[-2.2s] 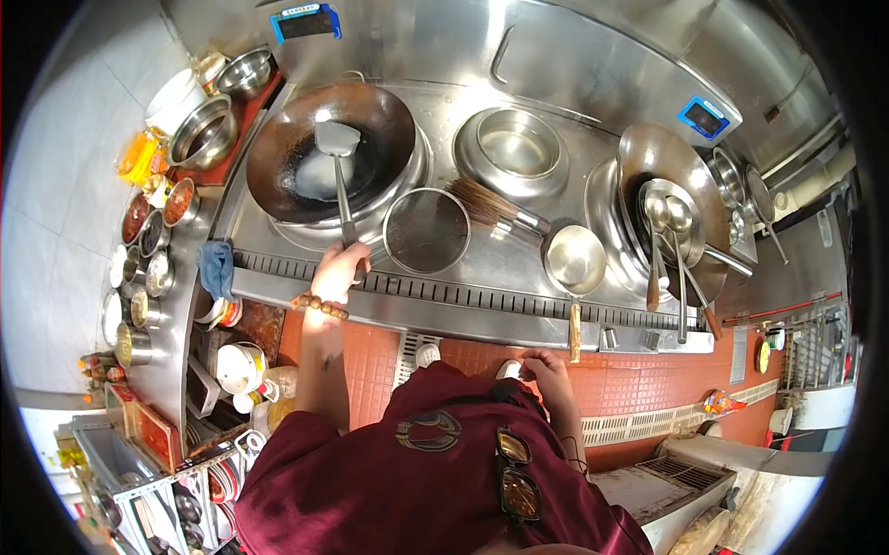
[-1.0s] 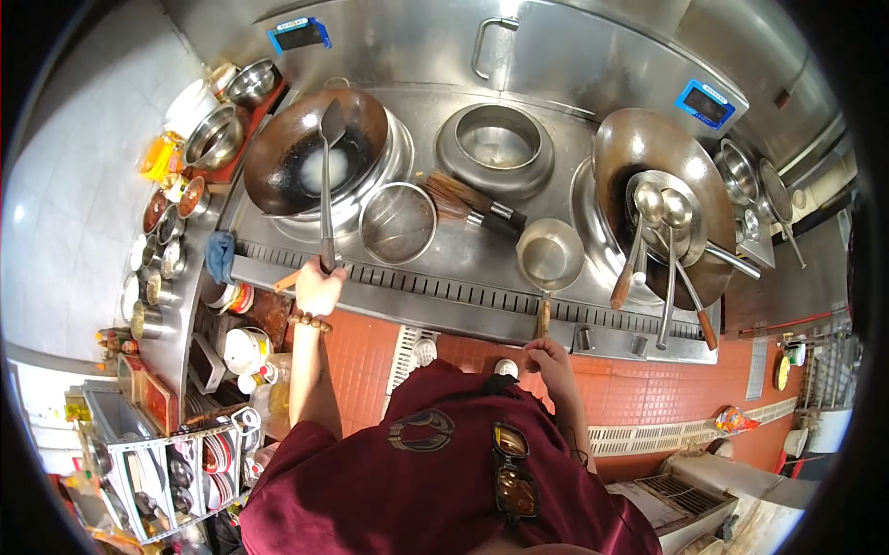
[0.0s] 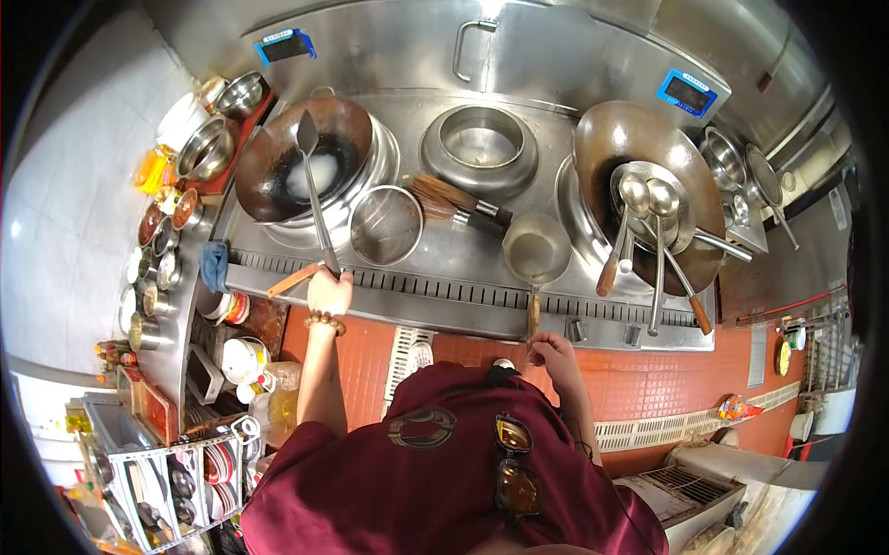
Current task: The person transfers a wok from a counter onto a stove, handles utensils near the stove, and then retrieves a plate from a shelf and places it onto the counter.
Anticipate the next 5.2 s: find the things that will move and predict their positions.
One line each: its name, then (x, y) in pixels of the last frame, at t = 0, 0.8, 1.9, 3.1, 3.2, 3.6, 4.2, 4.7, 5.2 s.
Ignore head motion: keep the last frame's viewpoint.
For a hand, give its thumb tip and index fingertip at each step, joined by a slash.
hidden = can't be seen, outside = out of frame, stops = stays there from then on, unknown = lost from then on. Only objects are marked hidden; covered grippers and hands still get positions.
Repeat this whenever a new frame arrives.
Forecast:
metal spatula with dark handle: (313, 194) (326, 201) (661, 257) (645, 255) stops
left hand: (345, 274)/(335, 278) (368, 255)/(369, 262) (679, 321)/(675, 329) (652, 306)/(650, 316) (646, 308)/(646, 321) (592, 348)/(590, 355) (558, 398)/(558, 392) (575, 424)/(582, 421) (618, 457)/(626, 459)
right hand: (537, 346)/(531, 344) (558, 360)/(554, 357) (621, 390)/(616, 387) (615, 394)/(611, 391) (611, 393)/(607, 391) (589, 390)/(586, 386) (569, 444)/(568, 439) (578, 481)/(580, 477) (608, 518)/(608, 515)

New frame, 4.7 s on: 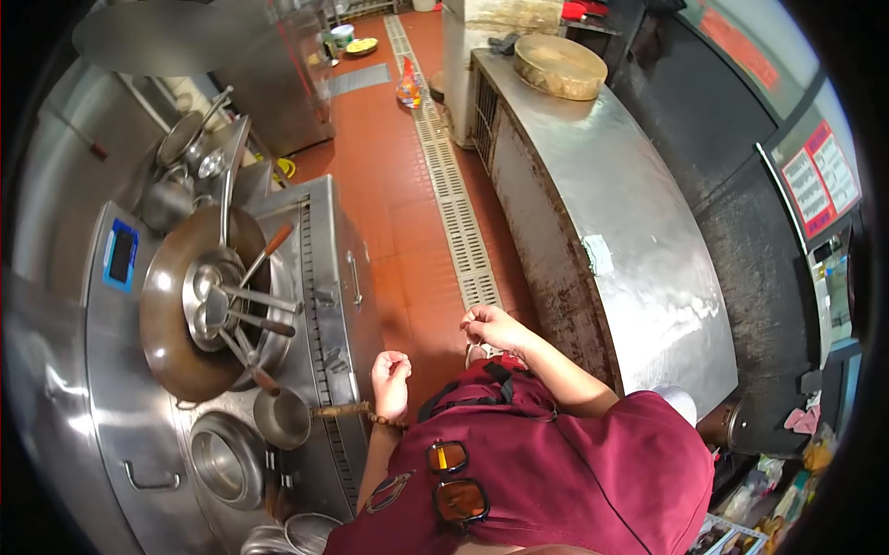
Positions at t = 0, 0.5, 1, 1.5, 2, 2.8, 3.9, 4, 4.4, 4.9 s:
left hand: (408, 362)/(401, 358) (438, 281)/(437, 272) (526, 230)/(530, 222) (560, 197)/(566, 196) (554, 163)/(561, 162) (580, 199)/(586, 201) (577, 369)/(580, 377) (574, 376)/(578, 384) (576, 410)/(578, 421) (590, 496)/(590, 503)
right hand: (468, 329)/(464, 328) (512, 253)/(508, 256) (592, 264)/(589, 264) (606, 259)/(603, 255) (596, 220)/(595, 219) (579, 256)/(578, 254) (533, 432)/(537, 429) (529, 440)/(533, 438) (521, 463)/(523, 459) (548, 530)/(550, 529)

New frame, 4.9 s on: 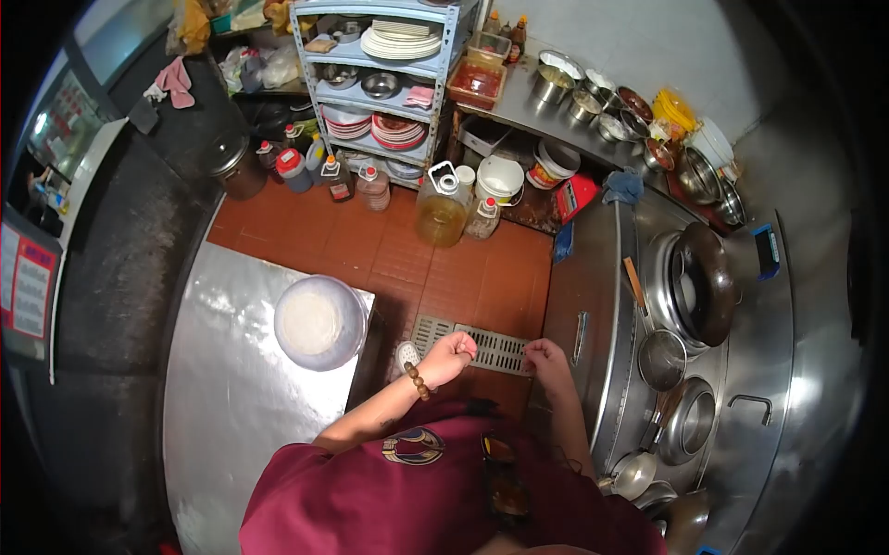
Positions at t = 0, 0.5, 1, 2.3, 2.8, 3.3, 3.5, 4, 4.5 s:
square white plate with small logo: (403, 25) (403, 25) (403, 25) (402, 32) (398, 26) (392, 21) (385, 22) (382, 63) (388, 149)
left hand: (468, 357)/(474, 350) (431, 299)/(436, 290) (419, 213)/(421, 207) (380, 35)/(368, 26) (379, 16)/(373, 14) (364, 17)/(364, 17) (358, 28)/(356, 28) (371, 81)/(362, 74) (406, 172)/(384, 178)
right hand: (529, 352)/(526, 350) (502, 288)/(498, 288) (469, 189)/(464, 189) (416, 38)/(431, 27) (408, 29)/(419, 24) (402, 29)/(419, 20) (402, 30)/(415, 23) (424, 65)/(421, 62) (429, 137)/(420, 135)

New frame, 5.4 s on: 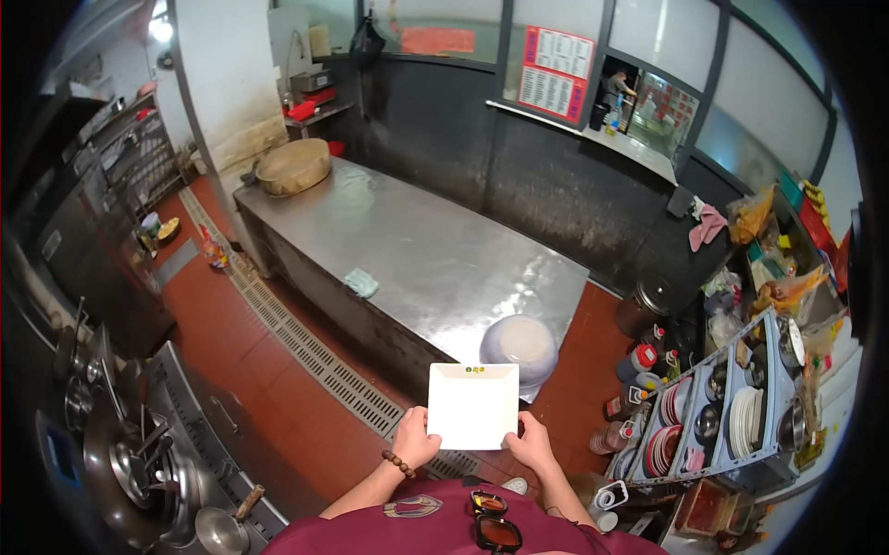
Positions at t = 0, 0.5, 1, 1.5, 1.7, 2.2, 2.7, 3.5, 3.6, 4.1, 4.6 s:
square white plate with small logo: (472, 405) (394, 392) (334, 340) (307, 317) (295, 316) (253, 297) (221, 305) (211, 273) (220, 261) (272, 228) (300, 226)
left hand: (433, 432)/(428, 421) (358, 418)/(351, 408) (315, 373)/(307, 369) (296, 346)/(287, 345) (283, 343)/(276, 341) (235, 322)/(230, 321) (205, 329)/(201, 328) (200, 294)/(195, 294) (206, 279)/(202, 278) (251, 237)/(250, 235) (277, 223)/(281, 222)
right hand: (510, 432)/(514, 420) (433, 411)/(437, 398) (370, 341)/(372, 335) (339, 310)/(340, 305) (326, 309)/(328, 305) (277, 295)/(283, 288) (241, 300)/(246, 294) (231, 265)/(234, 261) (240, 256)/(245, 252) (286, 232)/(294, 232) (303, 233)/(313, 238)

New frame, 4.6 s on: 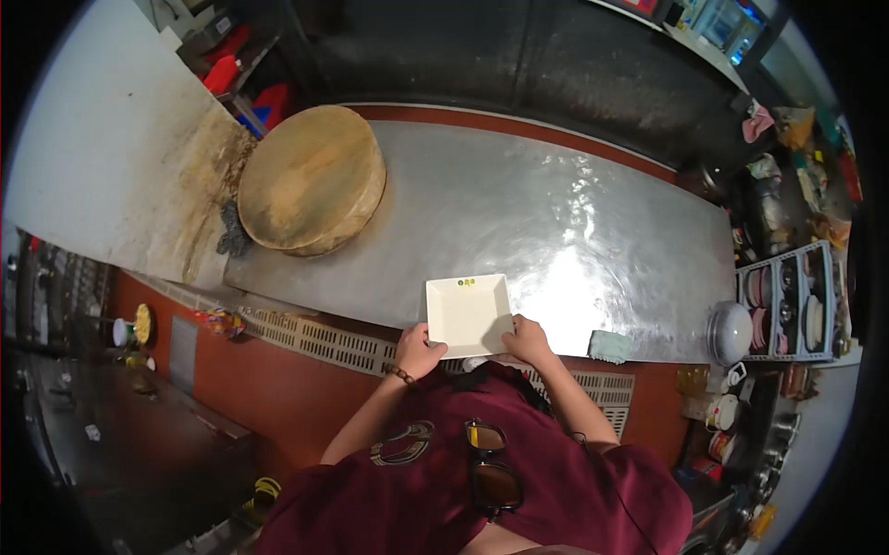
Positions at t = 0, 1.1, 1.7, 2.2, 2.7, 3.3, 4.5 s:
square white plate with small logo: (469, 315) (398, 256) (413, 264) stops
left hand: (442, 346)/(432, 330) (370, 291)/(361, 267) (423, 269)/(442, 212) outside outside outside (402, 369)/(395, 369)
right hand: (505, 334)/(516, 328) (458, 318)/(465, 305) (650, 402)/(649, 379) unknown

